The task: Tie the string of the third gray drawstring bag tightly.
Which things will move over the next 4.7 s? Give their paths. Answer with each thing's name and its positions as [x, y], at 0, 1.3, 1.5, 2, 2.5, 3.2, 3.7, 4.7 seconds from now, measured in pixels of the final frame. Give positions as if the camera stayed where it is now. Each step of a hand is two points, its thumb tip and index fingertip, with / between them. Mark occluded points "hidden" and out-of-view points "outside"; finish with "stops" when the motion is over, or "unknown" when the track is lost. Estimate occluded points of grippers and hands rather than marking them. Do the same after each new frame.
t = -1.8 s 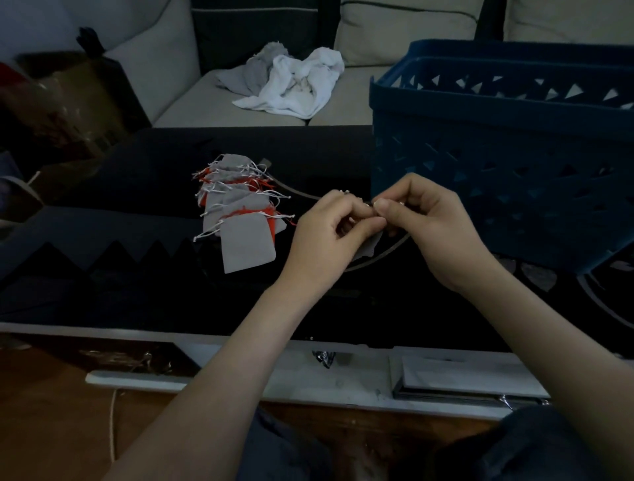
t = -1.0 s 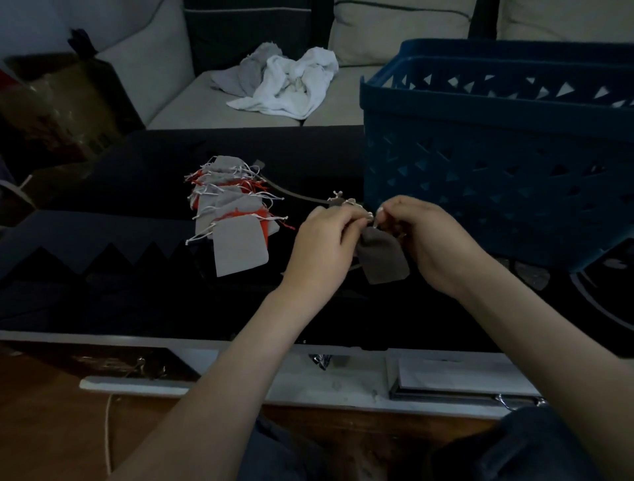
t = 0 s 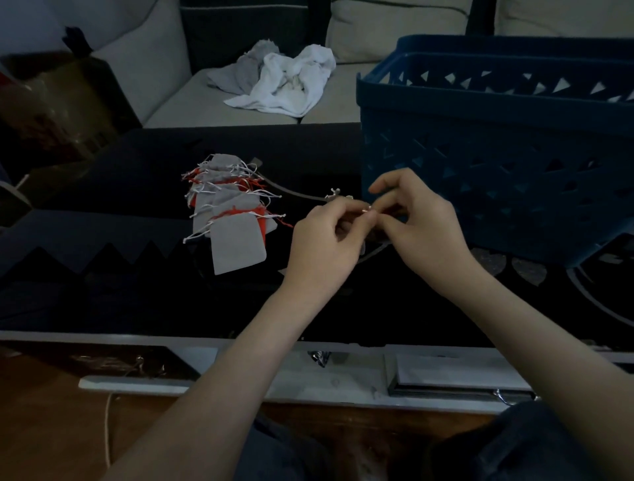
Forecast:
small dark gray drawstring bag: [374, 236] [389, 248] [392, 244] [390, 246] [381, 244] [364, 244] [371, 244] [383, 247]
left hand: [367, 211]/[370, 208] [360, 209]/[372, 211] [361, 205]/[373, 202] [364, 202]/[382, 196] [359, 200]/[365, 198] [354, 203]/[365, 203] [362, 202]/[375, 198] [363, 197]/[370, 197]
right hand: [368, 215]/[371, 192] [372, 202]/[366, 204] [371, 208]/[364, 202] [372, 210]/[366, 212] [367, 211]/[357, 207] [362, 211]/[358, 216] [372, 201]/[379, 211] [378, 210]/[360, 220]

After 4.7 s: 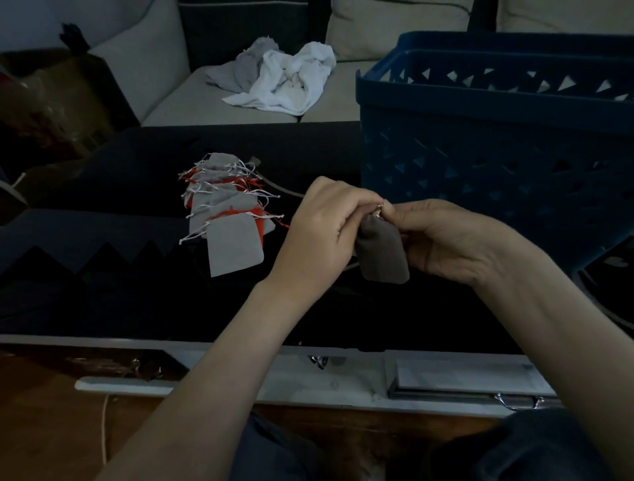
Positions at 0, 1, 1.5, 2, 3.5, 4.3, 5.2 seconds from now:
small dark gray drawstring bag: [382, 251] [378, 243] [384, 243] [391, 255] [390, 254] [381, 263] [372, 235]
left hand: [362, 199]/[369, 198] [367, 219]/[379, 215] [373, 224]/[379, 220] [366, 223]/[365, 224] [369, 217]/[363, 220] [364, 219]/[358, 225] [359, 209]/[347, 204]
right hand: [377, 213]/[359, 222] [372, 219]/[374, 220] [377, 216]/[378, 220] [375, 212]/[372, 221] [384, 213]/[374, 209] [380, 222]/[377, 229] [378, 208]/[377, 208]

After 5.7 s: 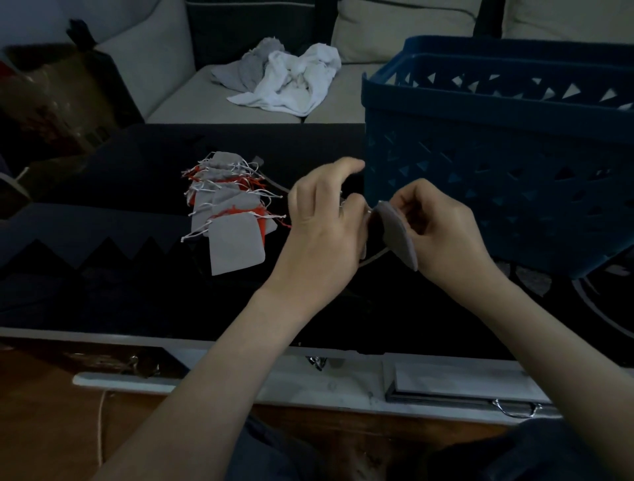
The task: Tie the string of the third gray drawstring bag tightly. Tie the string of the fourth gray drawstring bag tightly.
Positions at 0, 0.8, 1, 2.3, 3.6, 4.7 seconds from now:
small dark gray drawstring bag: [395, 234] [352, 256] [347, 254] hidden hidden hidden
light gray drawstring bag: [237, 244] [237, 244] [237, 244] [343, 247] [366, 266] [329, 289]
left hand: [361, 209]/[354, 216] [345, 214]/[335, 221] [309, 238]/[297, 226] [309, 216]/[300, 266] [377, 192]/[384, 255] [337, 211]/[346, 212]
right hand: [379, 211]/[388, 212] [355, 246]/[356, 227] [351, 252]/[355, 237] [345, 230]/[337, 212] [355, 219]/[359, 224] [354, 222]/[333, 229]

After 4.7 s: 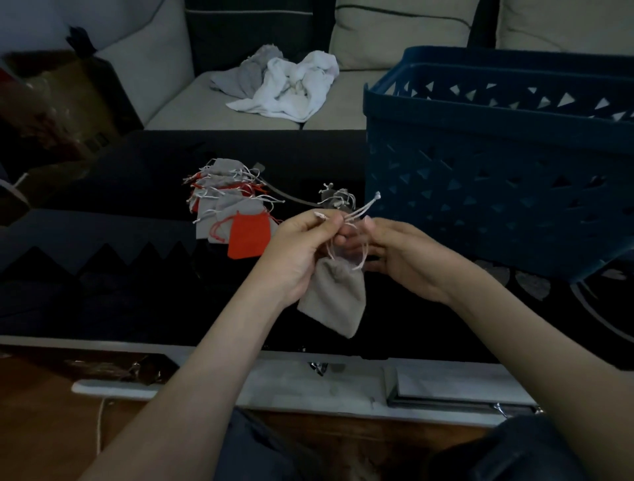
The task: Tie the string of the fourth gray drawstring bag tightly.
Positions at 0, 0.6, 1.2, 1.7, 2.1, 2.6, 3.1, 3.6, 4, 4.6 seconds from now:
light gray drawstring bag: [335, 296] [366, 287] [348, 275] [375, 198] [357, 257] [347, 283] [363, 289] [361, 275] [354, 288] [354, 277]
left hand: [341, 218]/[350, 219] [336, 236]/[342, 233] [347, 214]/[345, 218] [304, 210]/[312, 220] [333, 201]/[334, 209] [345, 223]/[351, 231] [370, 235]/[369, 239] [351, 221]/[361, 232] [351, 234]/[363, 240] [343, 227]/[362, 233]
right hand: [358, 229]/[337, 236] [365, 220]/[365, 231] [356, 220]/[355, 232] [414, 175]/[434, 198] [347, 237]/[342, 237] [348, 228]/[355, 227] [349, 222]/[350, 220] [367, 215]/[361, 185] [386, 224]/[371, 193] [369, 217]/[378, 244]

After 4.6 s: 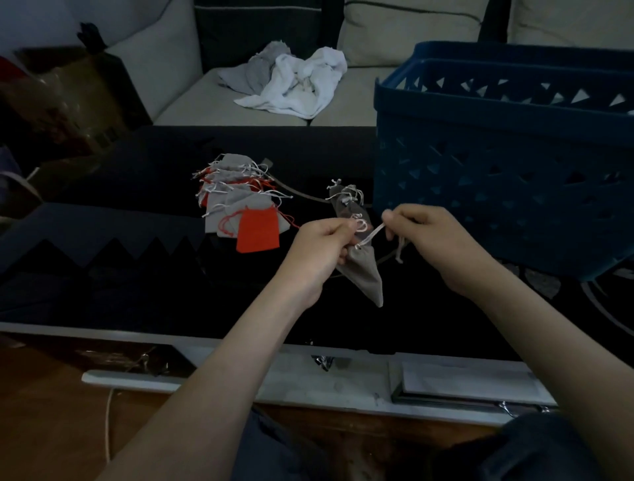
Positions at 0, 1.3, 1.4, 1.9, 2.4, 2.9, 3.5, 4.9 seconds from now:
light gray drawstring bag: [363, 272] [378, 267] [381, 268] [385, 265] [380, 272] [390, 272] [370, 277] [390, 275]
left hand: [352, 222]/[371, 228] [363, 217]/[368, 236] [362, 218]/[371, 235] [361, 229]/[374, 230] [360, 220]/[374, 222] [369, 208]/[375, 215] [364, 226]/[371, 230] [371, 223]/[373, 220]
right hand: [379, 212]/[387, 239] [370, 230]/[358, 225] [367, 232]/[363, 231] [370, 220]/[367, 213] [361, 228]/[365, 235] [366, 226]/[365, 231] [361, 238]/[362, 242] [378, 227]/[366, 224]

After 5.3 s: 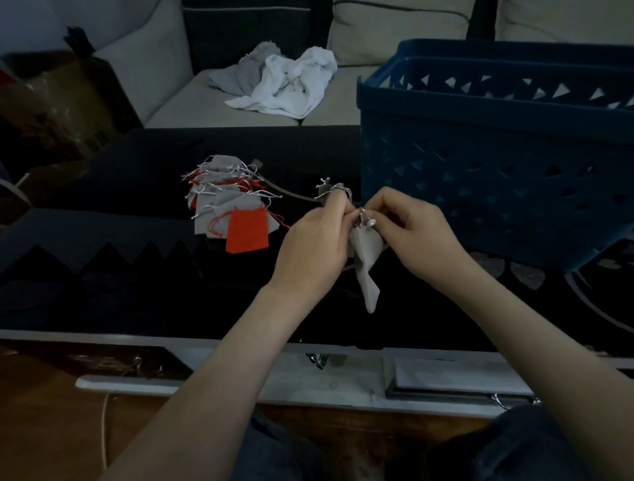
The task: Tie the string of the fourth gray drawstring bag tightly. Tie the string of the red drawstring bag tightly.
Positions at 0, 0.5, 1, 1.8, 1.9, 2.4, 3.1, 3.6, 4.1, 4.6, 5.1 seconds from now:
light gray drawstring bag: [367, 261] [370, 232] [372, 248] [378, 268] stops
red drawstring bag: [247, 230] [247, 230] [247, 230] [245, 226] [244, 225] [246, 217] [361, 254] [373, 254] [355, 254] [340, 229] [362, 263]
left hand: [358, 208]/[351, 216] [352, 220]/[350, 214] [359, 218]/[359, 230] [288, 243]/[270, 220] [282, 240]/[267, 226] [257, 230]/[258, 225] [319, 211]/[332, 269] [348, 206]/[367, 219] [316, 210]/[331, 211] [302, 198]/[328, 208] [383, 212]/[378, 241]
right hand: [364, 212]/[362, 223] [388, 206]/[392, 218] [389, 215]/[379, 213] [368, 238]/[346, 215] [345, 240]/[326, 219] [294, 243]/[287, 237] [351, 231]/[346, 208] [377, 202]/[352, 215] [374, 205]/[362, 211] [378, 191]/[367, 197] [348, 230]/[348, 227]

